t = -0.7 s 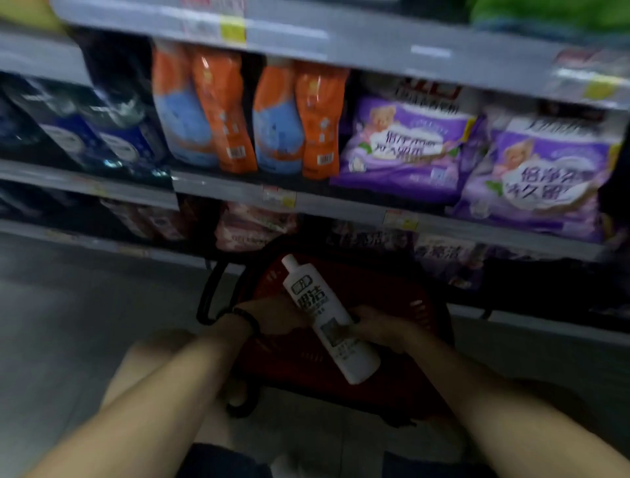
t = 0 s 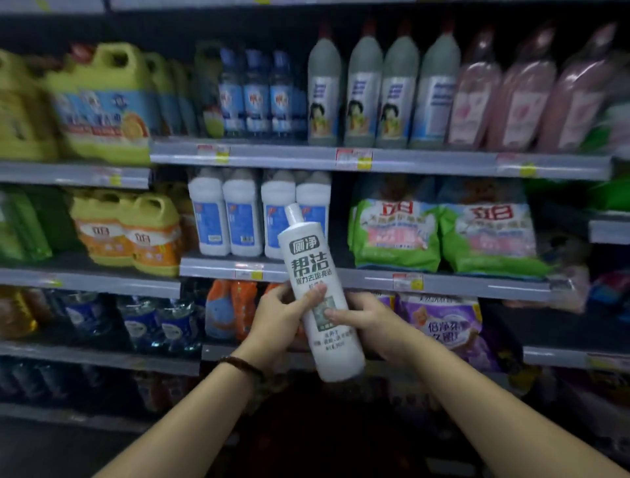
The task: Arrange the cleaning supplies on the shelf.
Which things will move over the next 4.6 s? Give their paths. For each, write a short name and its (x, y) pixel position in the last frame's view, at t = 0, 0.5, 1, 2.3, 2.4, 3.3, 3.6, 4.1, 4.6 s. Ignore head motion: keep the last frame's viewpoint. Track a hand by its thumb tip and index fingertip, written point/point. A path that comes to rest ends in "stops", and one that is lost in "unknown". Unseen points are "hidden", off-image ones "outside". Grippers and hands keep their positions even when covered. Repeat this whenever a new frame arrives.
large white cleaner bottle: (321, 296) (321, 52) outside outside outside outside outside hidden hidden
left hand: (321, 292)/(320, 289) (324, 49)/(327, 74) outside outside outside outside (269, 114)/(265, 104) (261, 340)/(263, 329) (276, 351)/(273, 337)
right hand: (324, 316)/(316, 306) (326, 148)/(320, 135) outside outside outside outside (284, 91)/(284, 98) (298, 337)/(296, 333) (291, 325)/(305, 312)

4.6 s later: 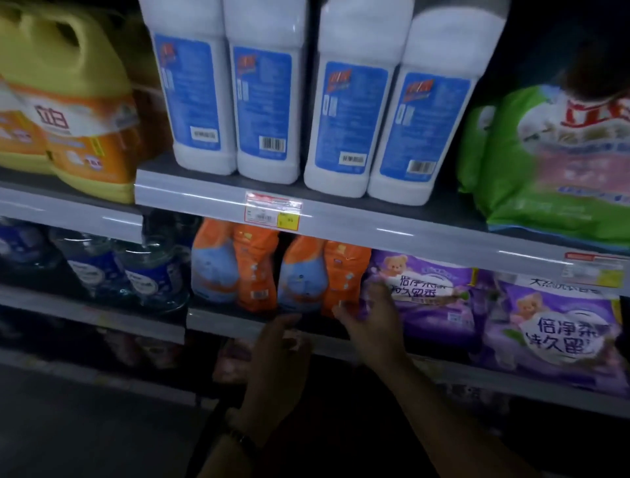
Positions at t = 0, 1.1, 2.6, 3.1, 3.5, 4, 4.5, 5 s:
orange and blue cleaner multipack: (323, 277) (341, 318) (337, 292) (328, 275) stops
left hand: (303, 340)/(299, 317) (342, 360)/(303, 319) (326, 313)/(318, 282) (323, 287)/(310, 261) (335, 283)/(312, 259) (296, 331)/(291, 311) (240, 333)/(229, 311) (224, 319)/(208, 299)
right hand: (331, 305)/(352, 285) (338, 334)/(351, 317) (356, 320)/(364, 299) (345, 296)/(358, 281) (351, 293)/(360, 278) (317, 319)/(323, 305) (241, 284)/(260, 269) (222, 268)/(240, 254)

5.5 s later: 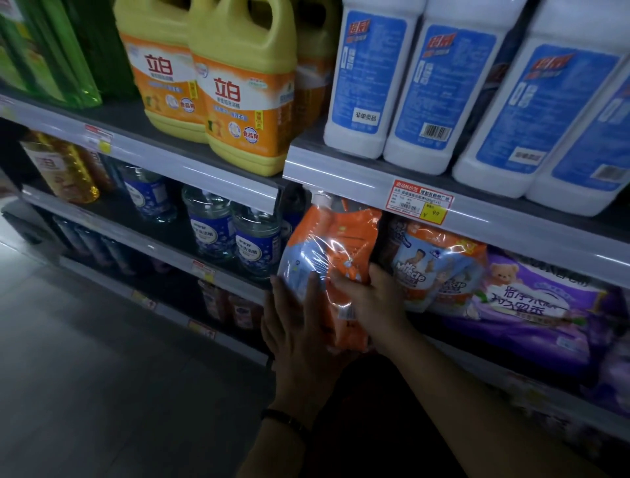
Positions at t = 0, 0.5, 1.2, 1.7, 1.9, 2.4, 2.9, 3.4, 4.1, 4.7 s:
orange and blue cleaner multipack: (328, 271) (340, 286) (316, 297) (330, 282) (335, 257) (342, 237) (341, 236) (375, 245) stops
left hand: (370, 335)/(311, 276) (358, 339)/(320, 294) (329, 340)/(323, 324) (316, 319)/(305, 281) (321, 284)/(306, 254) (330, 258)/(321, 232) (329, 252)/(304, 225) (337, 269)/(311, 238) (570, 199)/(554, 140) (603, 163)/(558, 98)
right hand: (329, 270)/(336, 266) (334, 279)/(342, 282) (345, 303)/(333, 299) (343, 291)/(347, 275) (348, 269)/(355, 255) (360, 249)/(370, 251) (357, 271)/(359, 260) (375, 288)/(376, 272) outside (621, 126)/outside

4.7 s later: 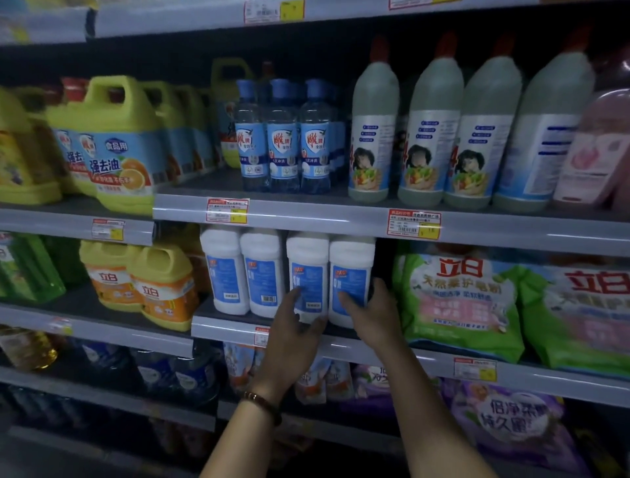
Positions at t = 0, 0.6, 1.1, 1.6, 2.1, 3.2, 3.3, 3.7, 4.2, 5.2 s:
twin pack of white bottles with blue labels: (329, 280) (331, 291) (338, 316) (337, 347) (346, 302) (337, 280) stops
twin pack of white bottles with blue labels: (244, 272) (244, 272) (244, 272) (244, 272) (244, 272) (244, 272) (244, 272) (244, 271) (241, 279) (241, 340)
left hand: (322, 319)/(304, 287) (318, 332)/(293, 294) (376, 355)/(325, 314) (336, 348)/(321, 334) (329, 296)/(325, 286) (285, 310)/(278, 298) (263, 309)/(254, 300) (236, 277)/(226, 265) (225, 277)/(223, 267) (203, 345)/(209, 350)
right hand: (341, 291)/(357, 282) (343, 287)/(346, 280) (341, 336)/(352, 328) (369, 349)/(385, 326) (368, 317)/(377, 305) (347, 295)/(358, 295) (311, 303)/(315, 303) (263, 289)/(272, 272) (255, 289)/(272, 268) (230, 394)/(256, 358)

